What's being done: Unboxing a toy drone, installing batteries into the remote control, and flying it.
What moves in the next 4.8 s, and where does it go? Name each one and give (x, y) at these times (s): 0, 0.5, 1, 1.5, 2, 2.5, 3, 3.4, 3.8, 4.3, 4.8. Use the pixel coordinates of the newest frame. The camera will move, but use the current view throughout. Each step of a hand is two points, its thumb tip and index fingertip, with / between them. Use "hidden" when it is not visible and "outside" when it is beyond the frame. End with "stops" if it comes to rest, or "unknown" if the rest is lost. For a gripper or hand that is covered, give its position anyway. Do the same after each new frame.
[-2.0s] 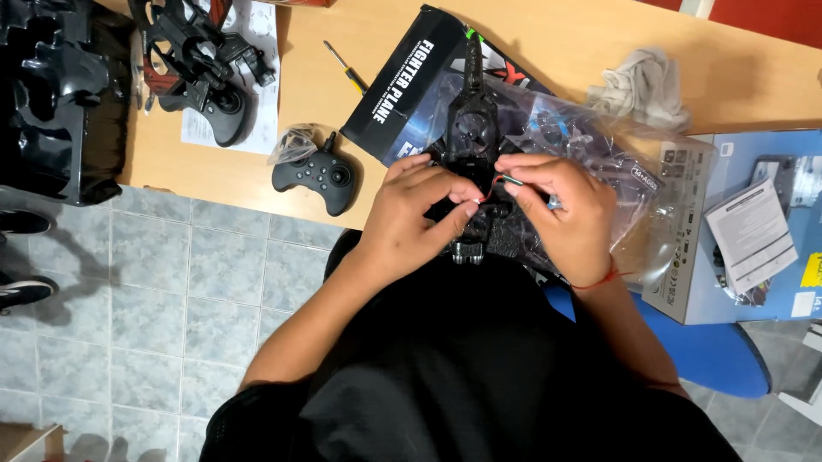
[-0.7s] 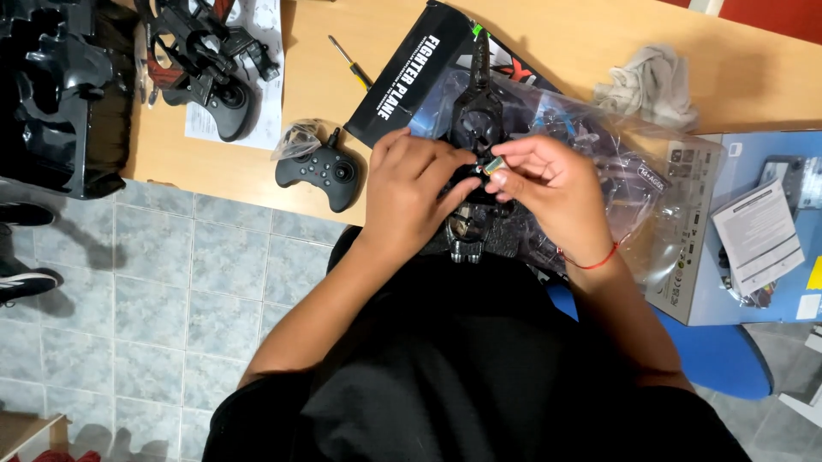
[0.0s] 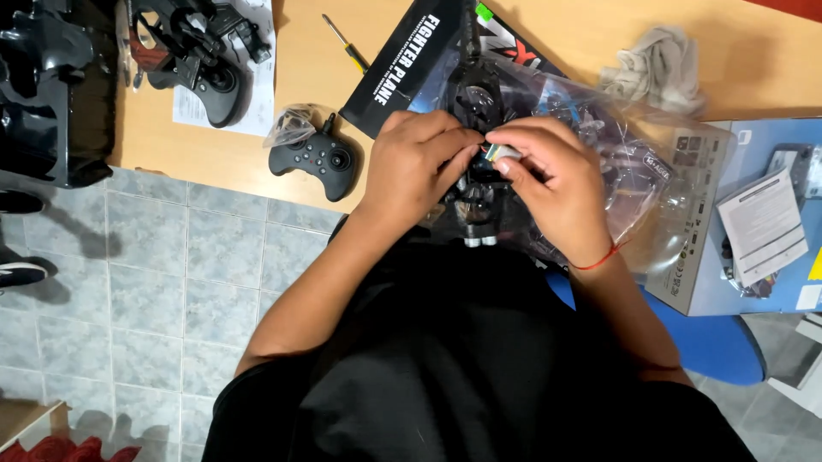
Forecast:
black and green toy fighter drone: (478, 148) (476, 148) (464, 147) (450, 168) (428, 167) (422, 175) (401, 162) (401, 165) (403, 156) (412, 161) (422, 165)
small silver drone battery with wire: (501, 153) (510, 151) (488, 150) (533, 175) (511, 234) (503, 218) (529, 225) (469, 200) (458, 185) (472, 185) (469, 190)
left hand: (478, 145)/(477, 141) (478, 143)/(479, 137) (452, 156)/(425, 110) (429, 189)/(429, 172) (404, 200)/(381, 200) (410, 205)/(390, 216) (410, 208)/(406, 226) (395, 199)/(373, 160) (401, 195)/(373, 146) (409, 195)/(387, 146) (416, 205)/(396, 163)
right hand: (501, 155)/(493, 134) (492, 151)/(491, 140) (488, 150)/(482, 143) (498, 176)/(500, 166) (468, 200)/(479, 225) (459, 198)/(469, 185) (474, 189)/(490, 198) (428, 174)/(428, 175) (434, 162)/(432, 168) (450, 159)/(448, 167) (449, 170)/(451, 176)

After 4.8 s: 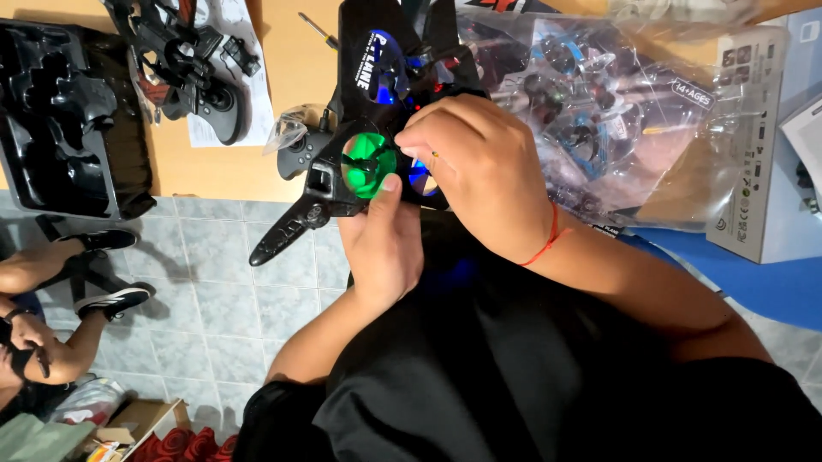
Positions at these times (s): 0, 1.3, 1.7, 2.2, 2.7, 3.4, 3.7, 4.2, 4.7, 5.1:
black and green toy fighter drone: (392, 139) (394, 136) (400, 139) (407, 142) (410, 147) (404, 147) (406, 150) (411, 151) (406, 146) (416, 147)
small silver drone battery with wire: (434, 155) hidden (436, 147) (432, 141) (427, 141) (425, 149) (431, 151) (429, 146) (429, 146) (456, 148)
left hand: (392, 181)/(366, 142) (379, 172)/(370, 133) (389, 172)/(382, 135) (398, 179)/(381, 132) (398, 182)/(383, 140) (390, 182)/(378, 147) (388, 185)/(370, 145) (400, 185)/(379, 143) (386, 181)/(373, 138) (401, 182)/(391, 138)
right hand: (410, 137)/(409, 143) (445, 146)/(427, 128) (447, 138)/(424, 117) (436, 129)/(422, 122) (430, 120)/(446, 144) (418, 154)/(419, 132) (411, 162)/(431, 132) (416, 150)/(438, 160) (435, 139)/(451, 150) (463, 200)/(471, 126)

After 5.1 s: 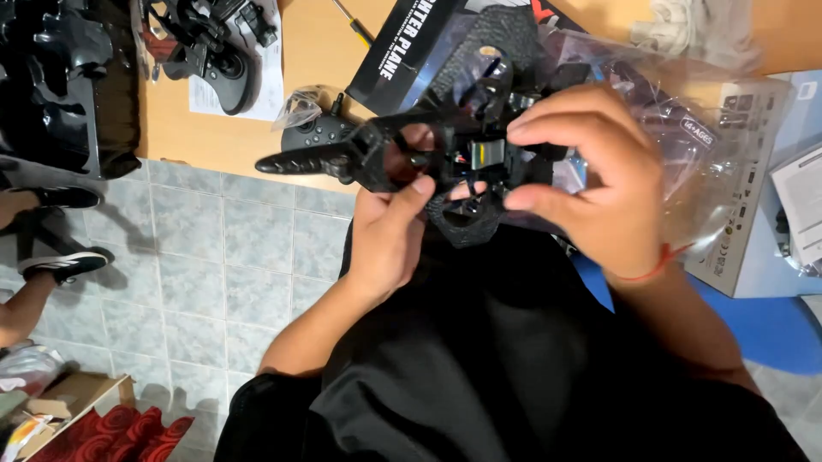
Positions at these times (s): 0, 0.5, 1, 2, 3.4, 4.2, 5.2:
black and green toy fighter drone: (447, 148) (435, 158) (458, 158) (447, 150) (467, 183) (465, 176) (487, 163)
left hand: (428, 181)/(422, 135) (448, 186)/(426, 146) (473, 198)/(452, 120) (449, 188)/(428, 129) (452, 171)/(461, 189) (455, 164)/(471, 129) (476, 183)/(475, 179)
right hand: (501, 207)/(516, 135) (459, 190)/(467, 151) (485, 183)/(496, 142) (456, 185)/(469, 150) (480, 234)/(474, 174) (484, 224)/(473, 165) (490, 207)/(515, 123)

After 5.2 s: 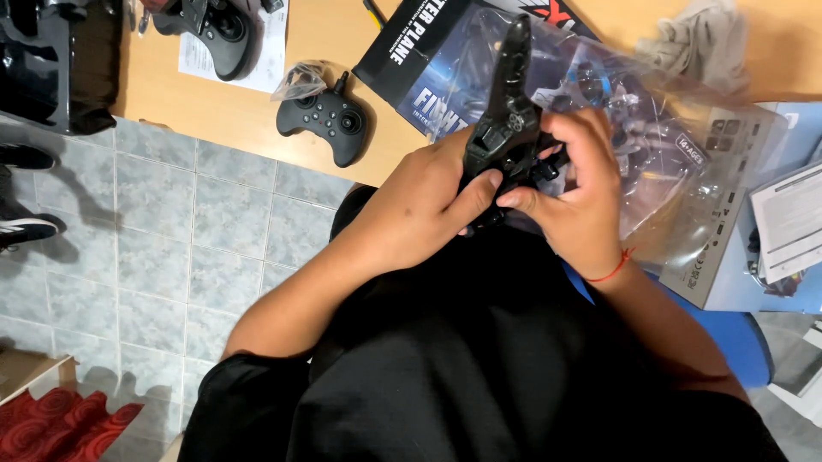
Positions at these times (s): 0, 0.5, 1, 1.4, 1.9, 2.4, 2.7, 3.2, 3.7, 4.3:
black and green toy fighter drone: (505, 154) (497, 164) (495, 161) (501, 169) (486, 160) (611, 134) (618, 143) (657, 153) (691, 152) (711, 188)
clear plastic packaging tray: (623, 139) (623, 139) (623, 139) (623, 139) (623, 139) (623, 139) (623, 139) (623, 139) (654, 182) (716, 120)
left hand: (494, 172)/(490, 169) (499, 142)/(521, 143) (489, 132)/(518, 133) (479, 121)/(482, 164) (451, 123)/(480, 111) (564, 189)/(596, 192) (562, 143)/(552, 116) (427, 157)/(428, 102) (434, 167)/(434, 97) (462, 86)/(480, 26)
right hand: (504, 198)/(533, 118) (498, 198)/(502, 138) (494, 191)/(499, 138) (483, 230)/(500, 162) (524, 241)/(543, 146) (674, 134)/(610, 108) (636, 163)/(639, 135) (614, 207)/(626, 184) (651, 213)/(665, 190) (663, 252)/(678, 239)

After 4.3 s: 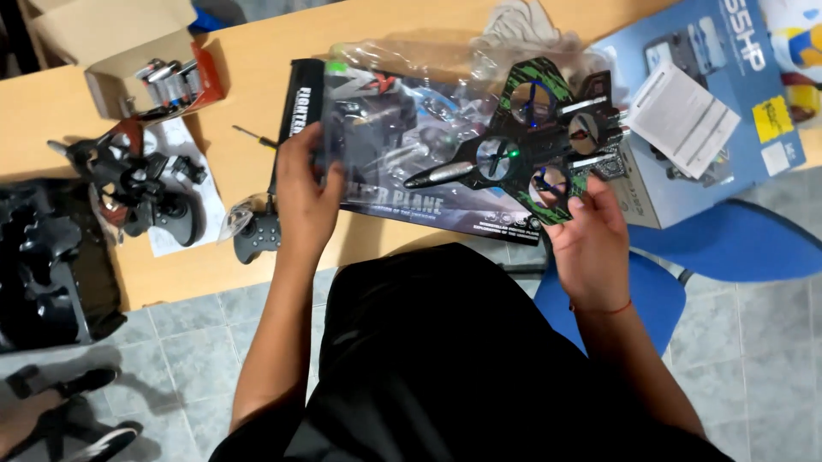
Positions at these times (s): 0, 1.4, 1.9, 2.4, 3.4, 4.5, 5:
black and green toy fighter drone: (529, 148) (612, 351) (631, 365) stops
clear plastic packaging tray: (456, 115) hidden hidden hidden (506, 138) stops
black remote controller: (259, 234) (259, 234) (259, 234) (259, 234) (259, 234) (293, 262) (305, 245)
small clear bag of spare parts: (236, 221) (236, 221) (236, 221) (236, 221) (236, 221) (247, 234) (233, 230)
blue office chair: (636, 295) (636, 295) (616, 317) (683, 364) (551, 381) stops
left hand: (335, 168)/(318, 127) (479, 343)/(482, 337) (644, 221)/(633, 182) (652, 235)/(667, 206) (376, 349)/(386, 327) (236, 235)/(238, 234) (217, 231)/(221, 228)
right hand: (576, 205)/(579, 188) (587, 364)/(597, 364) (566, 364)/(553, 361) (560, 365)/(558, 380) (531, 412)/(506, 396) (309, 276)/(305, 244) (324, 263)/(317, 214)

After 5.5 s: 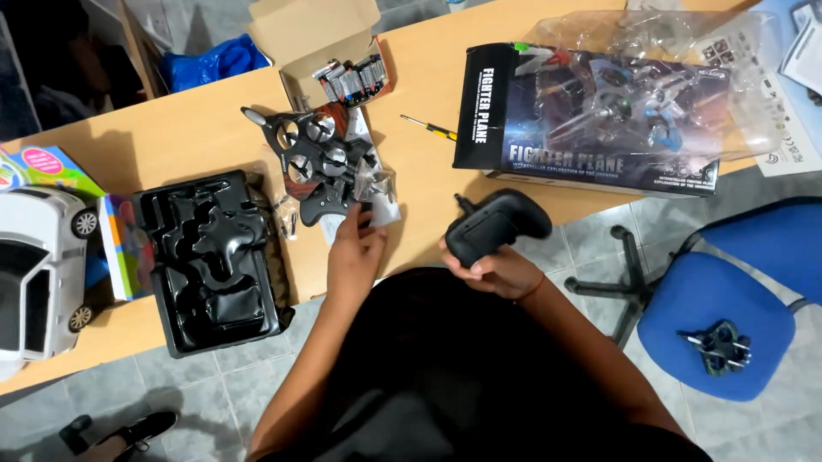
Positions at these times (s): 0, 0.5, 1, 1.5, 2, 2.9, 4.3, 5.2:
black remote controller: (495, 226) (423, 224) (374, 242) (416, 237) (475, 216) (468, 223) (254, 204) (283, 203)
small clear bag of spare parts: (374, 184) (374, 184) (374, 184) (374, 184) (374, 184) (374, 184) (368, 149) (408, 183)
small black battery cover: (485, 234) (419, 229) (378, 247) (429, 235) (455, 234) (493, 233) (414, 209) (414, 209)
left hand: (383, 233)/(359, 206) (410, 251)/(394, 219) (378, 265)/(359, 243) (440, 258)/(394, 235) (495, 243)/(479, 227) (486, 249)/(457, 228) (244, 228)/(240, 220) (269, 225)/(257, 209)
right hand: (470, 267)/(448, 258) (410, 284)/(401, 272) (443, 140)/(449, 127) (449, 238)/(435, 222) (498, 201)/(487, 201) (493, 199)/(485, 206) (380, 155)/(347, 159) (418, 178)/(406, 173)

